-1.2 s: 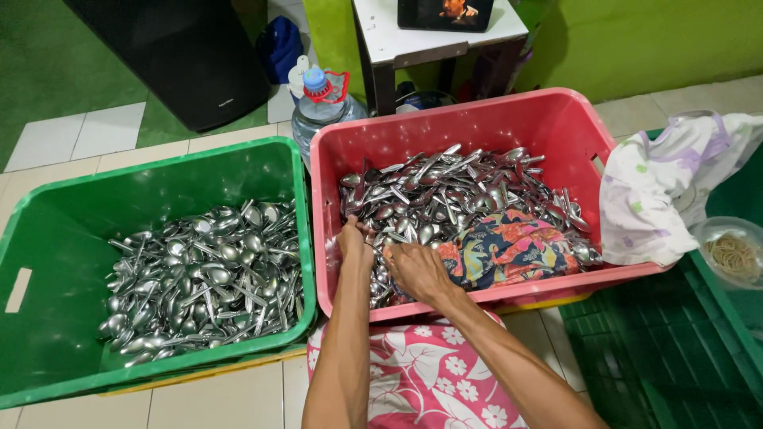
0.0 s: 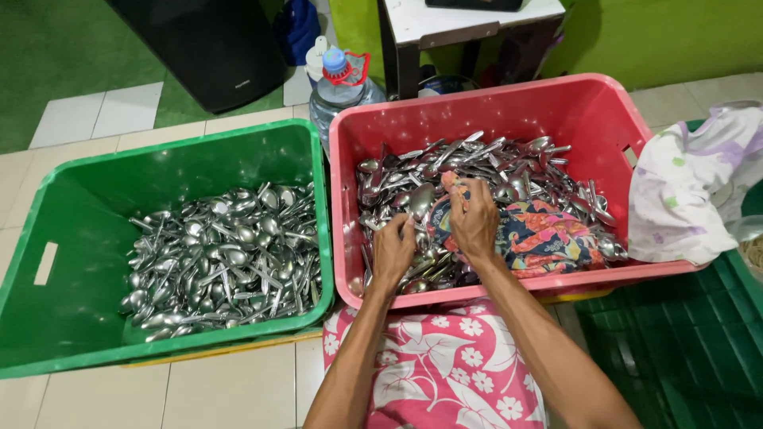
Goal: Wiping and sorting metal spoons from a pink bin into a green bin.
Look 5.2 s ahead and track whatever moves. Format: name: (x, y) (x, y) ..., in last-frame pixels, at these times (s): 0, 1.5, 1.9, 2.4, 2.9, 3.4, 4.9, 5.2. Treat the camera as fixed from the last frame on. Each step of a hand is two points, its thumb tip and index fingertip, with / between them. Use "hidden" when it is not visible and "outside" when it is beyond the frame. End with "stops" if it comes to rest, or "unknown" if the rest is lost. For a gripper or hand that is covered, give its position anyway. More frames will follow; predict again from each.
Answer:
dark floral cloth: (525, 238) (510, 247) (505, 251) (509, 247) (521, 239) (508, 242) (511, 240) (515, 243)
metal spoon: (416, 209) (426, 217) (395, 197) (370, 179) (403, 195) (441, 213) (381, 271) (381, 271)
left hand: (411, 226)/(421, 231) (420, 204)/(426, 203) (380, 179)/(394, 184) (376, 196)/(389, 192) (417, 235)/(426, 245) (430, 233)/(434, 248) (437, 286)/(455, 260) (439, 305)/(454, 276)
right hand: (455, 194)/(457, 190) (416, 232)/(431, 240) (409, 236)/(427, 252) (428, 219)/(428, 234) (445, 200)/(446, 199) (425, 220)/(431, 229) (455, 203)/(459, 231) (456, 200)/(458, 224)

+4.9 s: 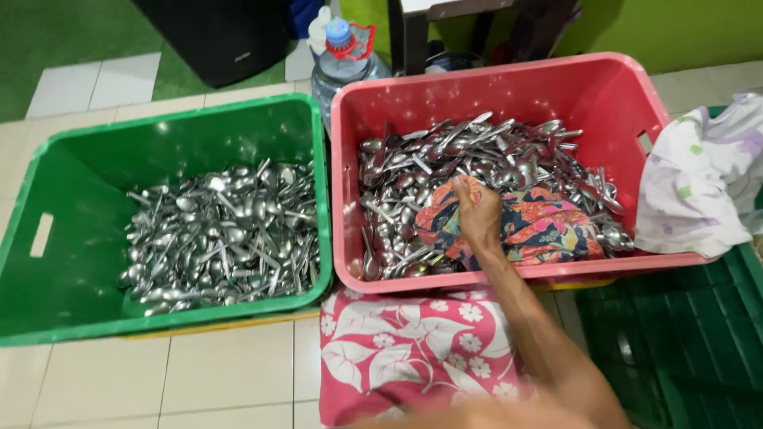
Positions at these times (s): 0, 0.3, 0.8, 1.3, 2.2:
metal spoon: hidden hidden hidden (408, 207) (428, 207)
left hand: (431, 272)/(450, 245) (432, 292)/(449, 262) (401, 228)/(400, 221) (393, 219)/(390, 220) (425, 210)/(430, 211)
right hand: (455, 184)/(460, 214) (457, 181)/(458, 207) (482, 174)/(483, 201) (473, 178)/(475, 199) (436, 199)/(434, 188)

